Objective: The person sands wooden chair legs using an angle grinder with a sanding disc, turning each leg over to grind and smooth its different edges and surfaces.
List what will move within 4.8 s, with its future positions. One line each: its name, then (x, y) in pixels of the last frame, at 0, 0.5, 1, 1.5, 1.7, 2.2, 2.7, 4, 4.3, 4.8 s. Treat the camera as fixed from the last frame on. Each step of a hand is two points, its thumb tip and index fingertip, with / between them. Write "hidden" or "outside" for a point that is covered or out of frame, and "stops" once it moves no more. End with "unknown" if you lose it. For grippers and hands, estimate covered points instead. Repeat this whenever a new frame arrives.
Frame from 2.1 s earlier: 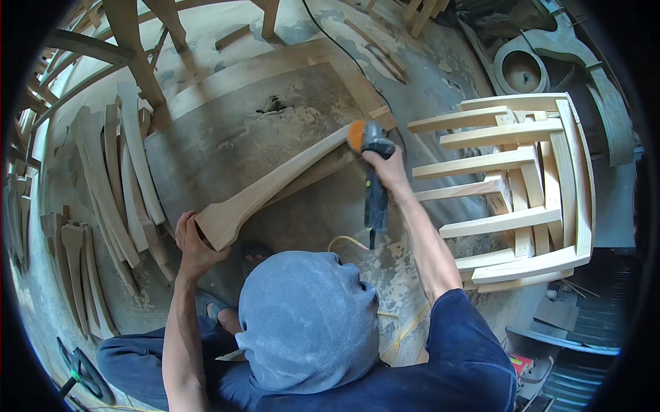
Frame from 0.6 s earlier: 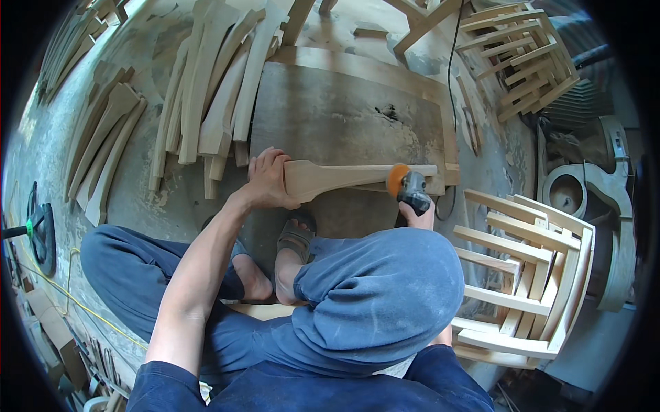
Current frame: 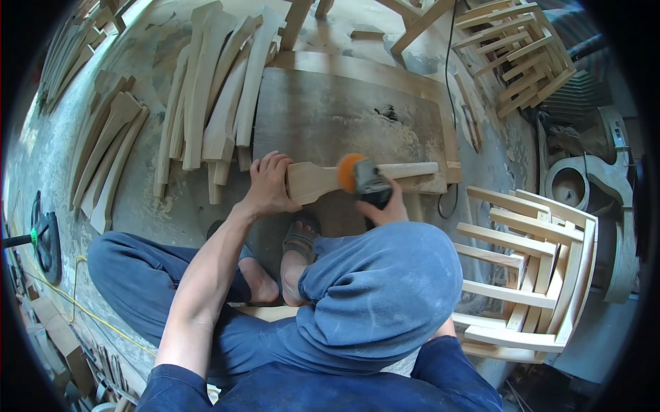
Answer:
angle grinder with orange sanding disc: (369, 183) (362, 186) (382, 203) (340, 190) (358, 194) (348, 188) (364, 189) (359, 189) (354, 190) (352, 189)
curved wooden chair leg: (353, 176) (357, 170) (361, 161) (358, 165) (358, 166) (362, 171) stops
left hand: (295, 206)/(291, 160) (294, 191)/(295, 149) (292, 172)/(292, 139) (287, 177)/(290, 158) (288, 181)/(290, 162) (291, 184)/(289, 169) (288, 183)/(287, 170) stops
right hand: (360, 207)/(387, 180) (352, 209)/(381, 184) (369, 219)/(395, 201) (327, 217)/(356, 186) (345, 220)/(373, 189) (337, 213)/(365, 181) (348, 213)/(380, 184) (348, 210)/(380, 182) (342, 213)/(372, 179) (339, 213)/(369, 180)

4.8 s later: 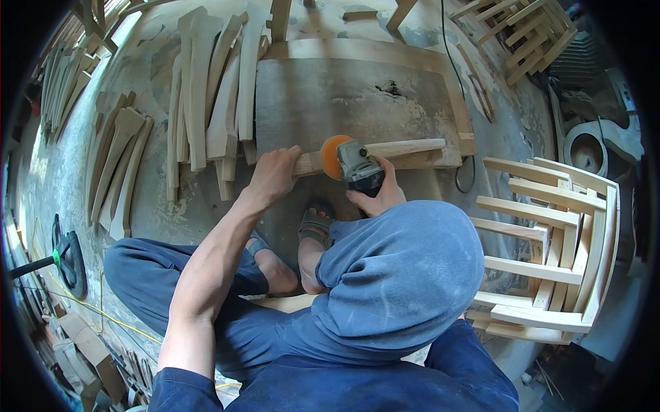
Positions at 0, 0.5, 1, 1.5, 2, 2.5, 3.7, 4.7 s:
angle grinder with orange sanding disc: (360, 170) (351, 172) (445, 182) (433, 183) (357, 184) (385, 177) (352, 182) (441, 184)
curved wooden chair leg: (369, 151) (368, 151) (363, 153) (366, 155) (365, 149) (356, 149) (363, 150) (355, 145)
left hand: (293, 173)/(294, 159) (291, 172)/(294, 157) (290, 173)/(292, 159) (290, 175)/(291, 161) (289, 172)/(286, 155) (289, 167)/(290, 148) (288, 173)/(287, 155) (284, 164)/(287, 144)
right hand: (348, 195)/(378, 159) (343, 197)/(374, 162) (434, 168)/(449, 165) (420, 175)/(439, 165) (357, 203)/(380, 174) (376, 188)/(402, 165) (348, 202)/(375, 171) (429, 172)/(447, 166)

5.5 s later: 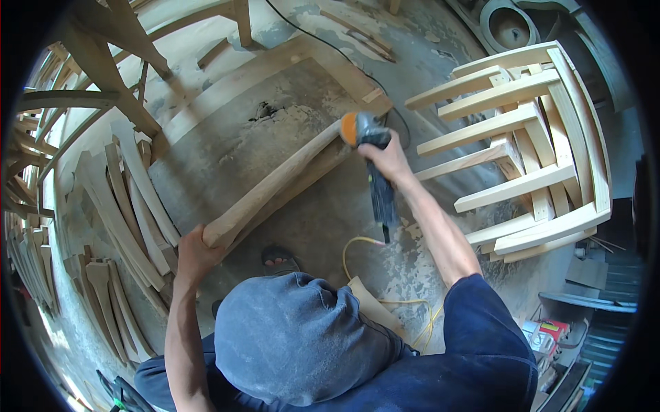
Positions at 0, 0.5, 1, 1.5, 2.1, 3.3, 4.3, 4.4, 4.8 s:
angle grinder with orange sanding disc: (375, 158) (363, 166) (365, 157) (342, 166) (347, 164) (374, 207) (400, 222) (400, 223) (356, 223)
curved wooden chair leg: (274, 181) (273, 181) (266, 176) (262, 180) (263, 179) (282, 145) (297, 120) (296, 123) (260, 167)
left hand: (221, 247)/(211, 234) (219, 245)/(209, 229) (214, 242)/(211, 220) (212, 240)/(210, 218) (211, 241)/(211, 218) (208, 233)/(198, 214) (224, 194)/(213, 183) (223, 197)/(211, 184) (220, 227)/(209, 209)
right hand: (358, 152)/(373, 135) (343, 164)/(359, 142) (342, 153)/(360, 135) (323, 172)/(342, 142) (331, 172)/(349, 145) (361, 218)/(364, 201) (377, 239)/(418, 210) (376, 240)/(419, 210) (340, 240)/(375, 198)

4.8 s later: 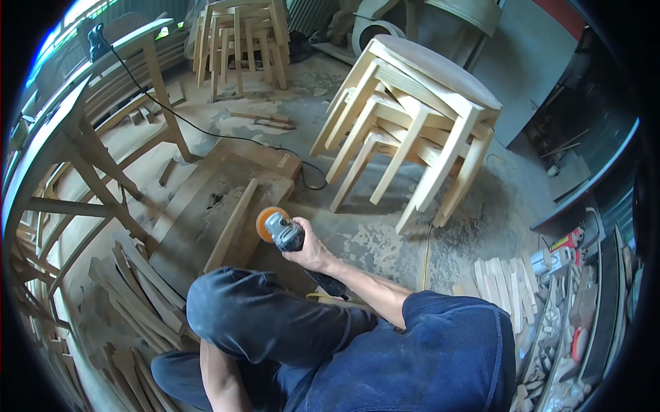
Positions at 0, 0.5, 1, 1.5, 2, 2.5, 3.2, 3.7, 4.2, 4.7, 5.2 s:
angle grinder with orange sanding disc: (291, 239) (276, 234) (247, 255) (243, 262) (248, 244) (253, 245) (256, 235) (272, 211) (248, 254) (269, 213) (248, 260)
curved wooden chair leg: (226, 239) (214, 223) (206, 226) (206, 227) (201, 228) (210, 221) (217, 217) (217, 218) (212, 221) (206, 228) (210, 224)
left hand: (212, 290)/(201, 281) (222, 294)/(208, 278) (221, 297)/(207, 276) (223, 298)/(207, 276) (224, 298)/(207, 276) (220, 300)/(208, 277) (215, 298)/(205, 277) (218, 298)/(206, 278) (223, 301)/(207, 278) (229, 302)/(210, 277) (229, 304)/(210, 279)
right hand: (285, 253)/(296, 219) (274, 250)/(277, 222) (250, 269)/(244, 239) (247, 275)/(239, 247) (248, 261)/(244, 233) (255, 256)/(251, 228) (260, 246)/(257, 222) (268, 219)/(270, 196) (256, 260)/(248, 234) (266, 220)/(267, 200) (254, 269)/(243, 244)

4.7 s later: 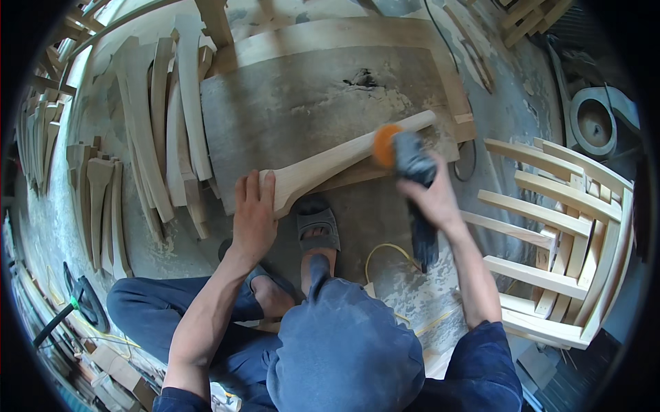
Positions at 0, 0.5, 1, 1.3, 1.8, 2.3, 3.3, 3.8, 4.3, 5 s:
angle grinder with orange sanding disc: (415, 175) (340, 212) (441, 167) (378, 186) (419, 172) (460, 185) (408, 214) (398, 229) (412, 211) (426, 245)
curved wooden chair leg: (340, 158) (348, 153) (347, 157) (350, 154) (345, 146) (332, 141) (92, 205) stops
curved wooden chair leg: (190, 98) (190, 98) (190, 98) (190, 98) (190, 98) (190, 98) (190, 98) (191, 88) (193, 102) (323, 67)
left hand: (267, 216)/(270, 173) (266, 216)/(268, 174) (265, 217)/(270, 179) (262, 218)/(269, 180) (256, 208)/(262, 168) (240, 194)/(243, 172) (96, 206)/(81, 204) (206, 108)/(187, 103) (211, 80)/(207, 88) (251, 90)/(264, 58)
right hand: (405, 184)/(425, 156) (339, 235)/(353, 182) (425, 165)/(442, 147) (379, 211)/(395, 171) (407, 180)/(432, 152) (460, 173)/(459, 169) (401, 227)/(402, 220) (392, 238)/(398, 227) (397, 223)/(397, 219) (429, 249)/(426, 243)

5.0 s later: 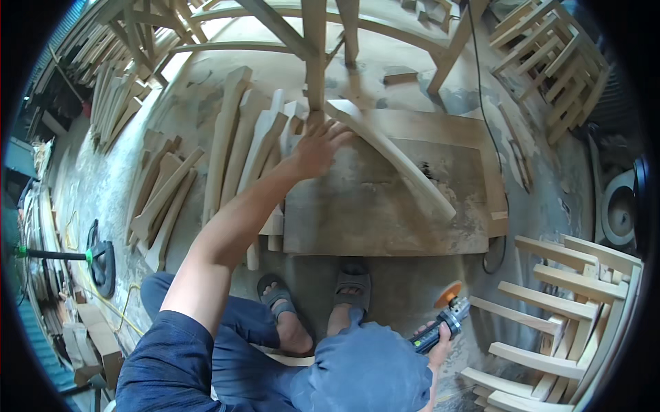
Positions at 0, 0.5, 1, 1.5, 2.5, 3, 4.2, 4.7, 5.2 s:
angle grinder with orange sanding disc: (443, 322) (445, 326) (440, 319) (419, 274) (354, 238) (347, 250) (383, 244) (398, 248) (420, 256)
curved wooden chair leg: (394, 154) (382, 170) (395, 206) (387, 227) (384, 230) (384, 229) (395, 229) (389, 228) (388, 229)
left hand: (332, 157)/(350, 134) (375, 158)/(385, 150) (373, 213)/(376, 201) (325, 254)/(320, 205) (325, 256)/(321, 212) (325, 254)/(319, 212) (313, 252)/(309, 212) stops
right hand: (445, 325)/(444, 321) (444, 327)/(443, 322) (438, 319)/(441, 313) (404, 289)/(435, 260) (348, 258)/(375, 223) (344, 274)/(367, 236) (377, 261)/(405, 233) (392, 263)/(420, 237) (405, 262)/(436, 241)

